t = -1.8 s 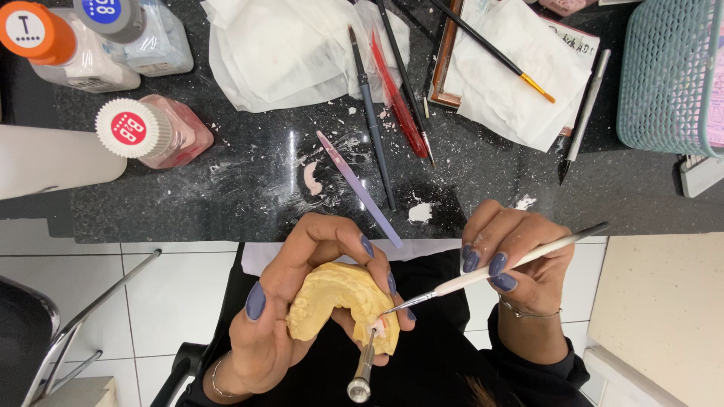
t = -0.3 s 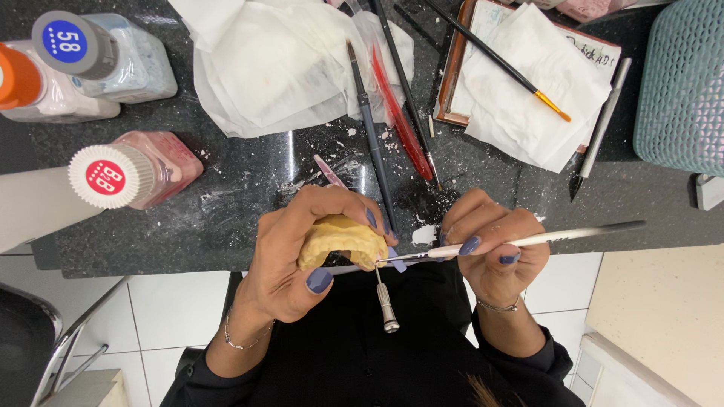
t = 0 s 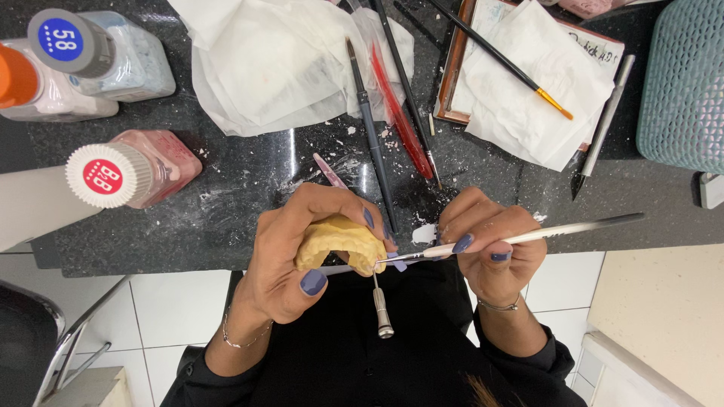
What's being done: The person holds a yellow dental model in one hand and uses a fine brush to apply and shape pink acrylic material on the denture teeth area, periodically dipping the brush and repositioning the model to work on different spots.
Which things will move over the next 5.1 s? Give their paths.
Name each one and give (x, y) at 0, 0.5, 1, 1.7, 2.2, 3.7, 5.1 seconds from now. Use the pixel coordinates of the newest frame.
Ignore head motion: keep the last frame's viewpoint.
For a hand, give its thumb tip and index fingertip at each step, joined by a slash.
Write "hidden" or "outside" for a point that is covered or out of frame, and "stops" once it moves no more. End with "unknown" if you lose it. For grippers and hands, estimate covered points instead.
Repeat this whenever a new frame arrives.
yellow dental model with metal pin: (342, 241) (340, 242) (341, 241) (342, 238) (344, 239) (328, 223) (347, 230)
white-handled fine brush: (511, 239) (511, 241) (513, 251) (516, 247) (514, 245) hidden (518, 272)
left hand: (327, 265)/(363, 214) (315, 260)/(358, 214) (323, 257)/(363, 215) (311, 255)/(361, 212) (315, 254)/(363, 214) (291, 237)/(338, 186) (337, 244)/(372, 203)
right hand: (499, 252)/(470, 243) (510, 256)/(474, 249) (504, 265)/(469, 253) (512, 268)/(478, 243) (503, 267)/(472, 238) unknown

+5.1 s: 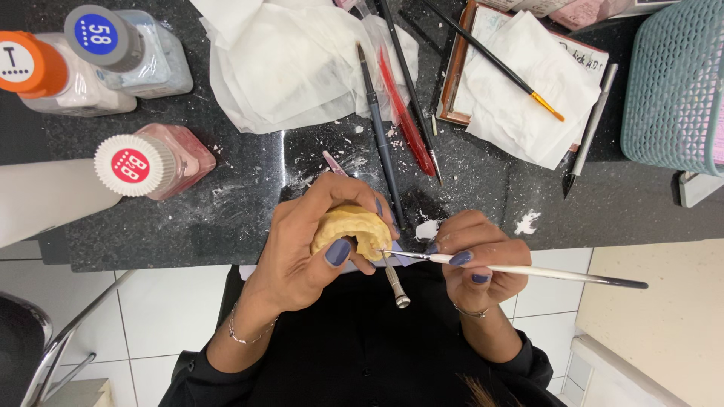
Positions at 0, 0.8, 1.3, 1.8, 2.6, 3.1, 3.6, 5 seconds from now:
yellow dental model with metal pin: (353, 227) (356, 224) (357, 224) (359, 225) (338, 262) (339, 263) (341, 263) (339, 228)
white-handled fine brush: (515, 269) (519, 278) (519, 261) (520, 263) (542, 330) (530, 326) (526, 322) (524, 329)
left hand: (346, 239)/(375, 202) (350, 232)/(379, 198) (349, 234)/(379, 199) (348, 232)/(380, 199) (308, 183)/(357, 222) (309, 182)/(362, 223) (314, 185)/(368, 222) (308, 231)/(330, 190)
right hand: (482, 278)/(467, 254) (482, 286)/(474, 260) (480, 267)/(473, 245) (482, 271)/(473, 248) (486, 342)/(447, 317) (474, 336)/(442, 314) (469, 335)/(434, 314) (497, 325)/(491, 296)

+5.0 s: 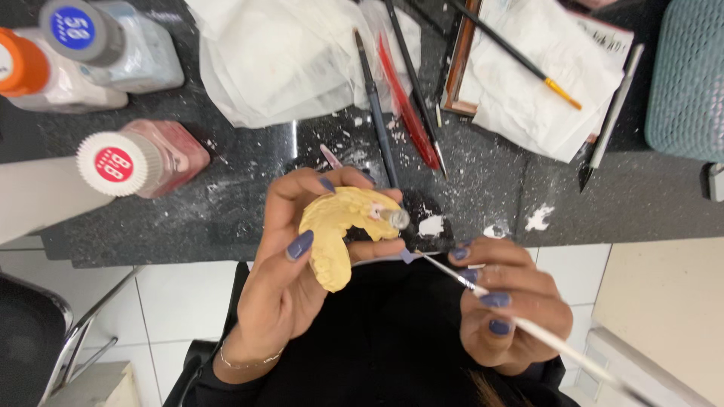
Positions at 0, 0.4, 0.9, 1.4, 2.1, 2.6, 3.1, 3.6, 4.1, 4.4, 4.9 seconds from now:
yellow dental model with metal pin: (339, 223) (355, 241) (359, 244) (361, 247) (368, 256) (371, 250) (373, 251) (375, 257) (378, 259) (372, 245) (329, 212)
white-handled fine brush: (532, 328) (478, 337) (484, 339) (482, 342) (488, 344) (489, 344) (491, 343) (496, 346) (551, 340) (562, 323) (549, 272)
left hand: (307, 226)/(330, 184) (339, 263)/(334, 200) (343, 266)/(340, 204) (342, 274)/(343, 210) (349, 278)/(355, 217) (362, 277)/(357, 206) (368, 279)/(361, 208) (373, 290)/(366, 221) (371, 302)/(373, 230) (363, 286)/(364, 219) (317, 244)/(313, 174)
right hand: (504, 323)/(498, 293) (440, 310)/(448, 289) (439, 302)/(447, 288) (433, 305)/(444, 295) (439, 303)/(457, 294) (447, 300)/(447, 285) (448, 307)/(449, 285) (459, 314)/(456, 288) (508, 305)/(487, 289) (507, 287)/(483, 269) (490, 254)/(490, 233)

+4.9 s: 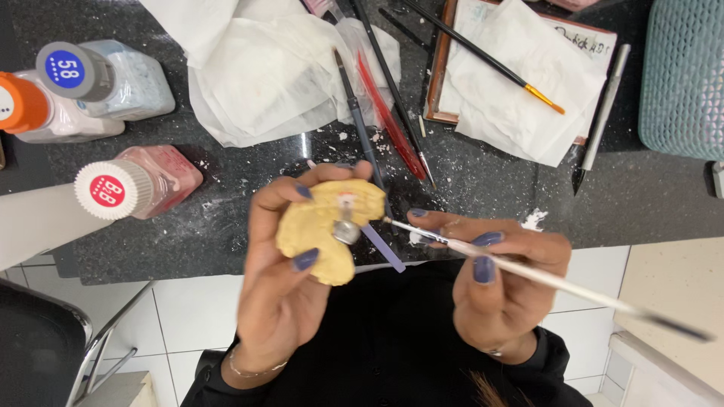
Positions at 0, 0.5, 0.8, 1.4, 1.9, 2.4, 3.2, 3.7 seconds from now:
yellow dental model with metal pin: (322, 224) (267, 223) (319, 248) (335, 262) (343, 266) stops
white-handled fine brush: (543, 277) (480, 293) (453, 337) (452, 340) (462, 340) stops
left hand: (311, 255)/(305, 187) (290, 273)/(238, 177) (347, 301)/(305, 199) (355, 312)/(323, 207) (368, 319)/(333, 212) stops
right hand: (484, 260)/(483, 239) (429, 274)/(424, 262) (406, 300)/(415, 296) (412, 302)/(424, 303) (422, 307)/(434, 301) (428, 305)/(436, 300) (422, 309)/(431, 309) (429, 313)/(438, 310)

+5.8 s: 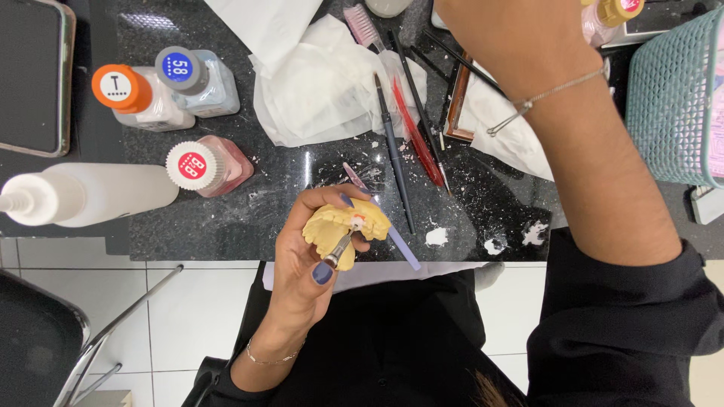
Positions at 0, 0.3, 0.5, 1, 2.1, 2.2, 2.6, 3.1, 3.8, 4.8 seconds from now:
yellow dental model with metal pin: (343, 227) (346, 229) (347, 231) (342, 233) (280, 223) (280, 224) (281, 218) (350, 260) (372, 262) (363, 266)
white-handled fine brush: hidden hidden (445, 106) (401, 159) (464, 244) (463, 249) (459, 238) (504, 313) (473, 327) (562, 304)
left hand: (328, 268)/(344, 201) (334, 273)/(347, 205) (336, 277)/(350, 205) (330, 274)/(341, 208) (265, 262)/(267, 191) (269, 260)/(267, 191) (301, 251)/(274, 180) (389, 310)/(338, 211) (408, 314)/(369, 215) (397, 306)/(365, 198)

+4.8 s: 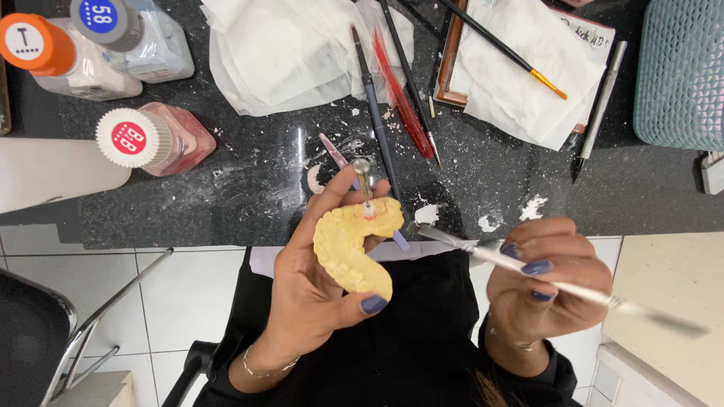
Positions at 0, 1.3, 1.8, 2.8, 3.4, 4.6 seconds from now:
yellow dental model with metal pin: (348, 248) (364, 286) (366, 290) (352, 274) (356, 283) (359, 286)
white-handled fine brush: (560, 283) (559, 260) (563, 258) (572, 299) (541, 328) (540, 330)
left hand: (384, 290)/(350, 174) (392, 346)/(363, 200) (393, 353)/(363, 205) (381, 323)/(349, 190) (385, 336)/(354, 201) (389, 344)/(357, 205)
right hand: (542, 290)/(542, 267) (534, 270)/(513, 246) (530, 266)/(515, 244) (547, 317)/(518, 284) (506, 327)/(492, 299) (505, 336)/(489, 301)

